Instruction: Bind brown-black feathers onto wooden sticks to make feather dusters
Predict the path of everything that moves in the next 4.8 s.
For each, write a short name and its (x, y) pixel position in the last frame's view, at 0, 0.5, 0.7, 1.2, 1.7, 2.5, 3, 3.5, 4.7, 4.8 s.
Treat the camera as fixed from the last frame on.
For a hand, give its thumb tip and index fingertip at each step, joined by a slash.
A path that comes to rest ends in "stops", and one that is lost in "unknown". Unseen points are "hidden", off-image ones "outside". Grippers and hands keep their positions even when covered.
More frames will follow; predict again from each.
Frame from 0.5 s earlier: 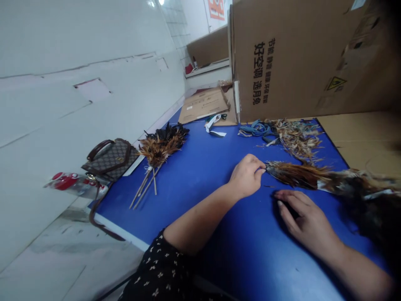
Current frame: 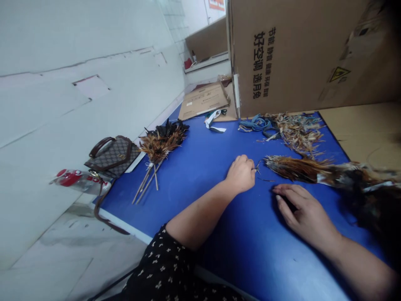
left hand: (254, 170)/(252, 169) (263, 168)/(272, 160) (274, 177)/(284, 169) (272, 180)/(283, 178) (265, 170)/(270, 168) (264, 168)/(266, 170) (261, 165)/(263, 163) (263, 163)/(264, 166) (274, 195)/(271, 197) (273, 192)/(270, 194)
right hand: (277, 198)/(272, 193) (277, 198)/(271, 193) (277, 198)/(271, 193) (292, 187)/(288, 176) (292, 183)/(296, 169) (291, 185)/(294, 170) (291, 185)/(294, 170) (291, 185)/(293, 171) (280, 200)/(278, 196) (279, 201)/(276, 198)

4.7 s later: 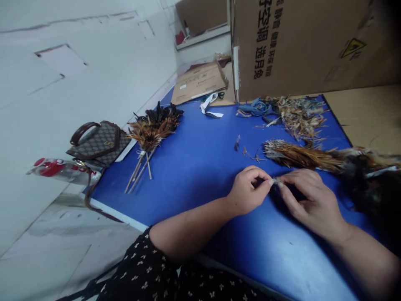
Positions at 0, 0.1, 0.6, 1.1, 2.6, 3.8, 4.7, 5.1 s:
small bunch of brown feathers: (274, 181) (274, 181) (275, 181) (275, 179) (255, 180) (259, 179) (253, 179) (254, 180)
left hand: (274, 182)/(270, 184) (273, 179)/(269, 181) (277, 178)/(270, 180) (278, 177)/(279, 177) (259, 158)/(259, 163) (263, 163)/(263, 167) (252, 154)/(251, 164) (255, 156)/(254, 167)
right hand: (280, 187)/(279, 182) (279, 188)/(276, 184) (278, 184)/(275, 185) (278, 181)/(277, 188) (280, 159)/(281, 158) (260, 174)/(266, 177) (285, 160)/(289, 157) (284, 162)/(288, 162)

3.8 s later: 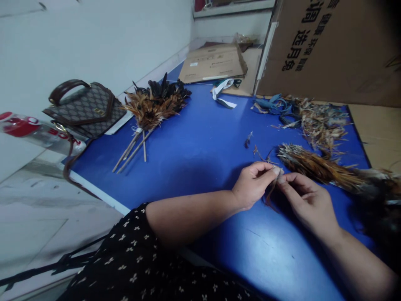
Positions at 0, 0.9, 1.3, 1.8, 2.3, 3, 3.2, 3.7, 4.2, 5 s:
small bunch of brown feathers: (273, 186) (265, 184) (267, 186) (268, 186) (268, 185) (269, 186) (271, 186) (273, 187) (273, 191) (270, 196)
left hand: (284, 169)/(279, 173) (270, 157)/(265, 167) (273, 160)/(268, 170) (274, 161)/(272, 169) (272, 160)/(272, 168) (271, 159)/(273, 168) (279, 163)/(276, 171) (283, 167)/(279, 174) (287, 172)/(279, 178) (291, 175)/(279, 182)
right hand: (277, 181)/(279, 184) (302, 169)/(305, 166) (303, 172)/(307, 172) (301, 174)/(307, 172) (287, 183)/(288, 179) (293, 178)/(292, 177) (292, 177)/(292, 175) (278, 185)/(278, 186) (288, 181)/(285, 178) (285, 180)/(286, 173)

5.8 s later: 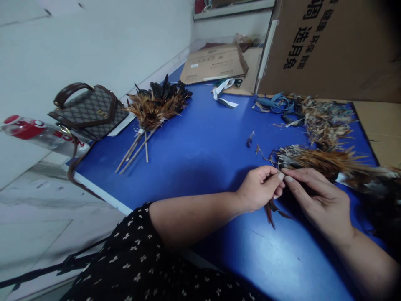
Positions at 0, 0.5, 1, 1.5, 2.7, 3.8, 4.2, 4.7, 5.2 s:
small bunch of brown feathers: (273, 197) (272, 201) (273, 196) (264, 177) (273, 185) (273, 176) (270, 169) (272, 172) (275, 179)
left hand: (292, 173)/(282, 182) (299, 178)/(286, 187) (293, 173)/(283, 180) (265, 149)/(262, 157) (285, 165)/(281, 170) (284, 154)/(280, 163) (275, 148)/(274, 153) (279, 150)/(277, 157) (283, 159)/(278, 165)
right hand: (288, 182)/(283, 172) (291, 181)/(288, 176) (290, 181)/(287, 167) (293, 176)/(295, 176) (292, 180)/(291, 182) unknown

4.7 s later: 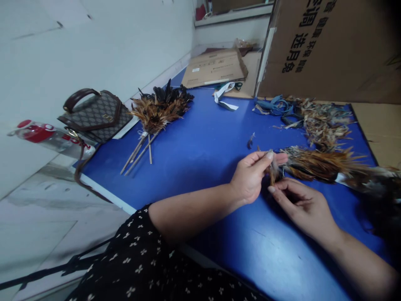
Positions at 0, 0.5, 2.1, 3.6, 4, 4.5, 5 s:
small bunch of brown feathers: (272, 172) (275, 179) (271, 177) (269, 194) (276, 176) (260, 156) (257, 171)
left hand: (278, 151)/(276, 158) (282, 160)/(277, 165) (282, 158)/(277, 166) (300, 181)/(288, 183) (289, 164)/(286, 162) (257, 139)/(256, 141) (265, 147)/(261, 152)
right hand: (269, 190)/(271, 194) (288, 184)/(284, 189) (295, 178)/(293, 180) (292, 179)/(290, 179) (295, 178)/(289, 166) (299, 174)/(300, 167) (286, 177)/(290, 178)

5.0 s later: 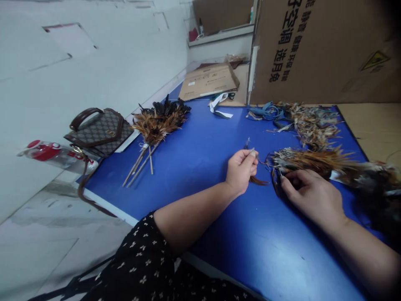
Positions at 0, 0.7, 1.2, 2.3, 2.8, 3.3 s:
small bunch of brown feathers: (254, 174) (262, 182) (265, 184) (263, 183) (281, 196) (282, 196)
bundle of black feathers: (372, 188) (391, 188) outside outside stops
left hand: (259, 150)/(256, 156) (275, 162)/(266, 167) (277, 163)/(267, 168) (271, 160)/(268, 163) (297, 186)/(289, 181) (295, 186)/(285, 181)
right hand: (283, 178)/(288, 179) (375, 192)/outside outside (295, 181)/(296, 183) (293, 191)/(293, 201) (295, 191)/(291, 183)

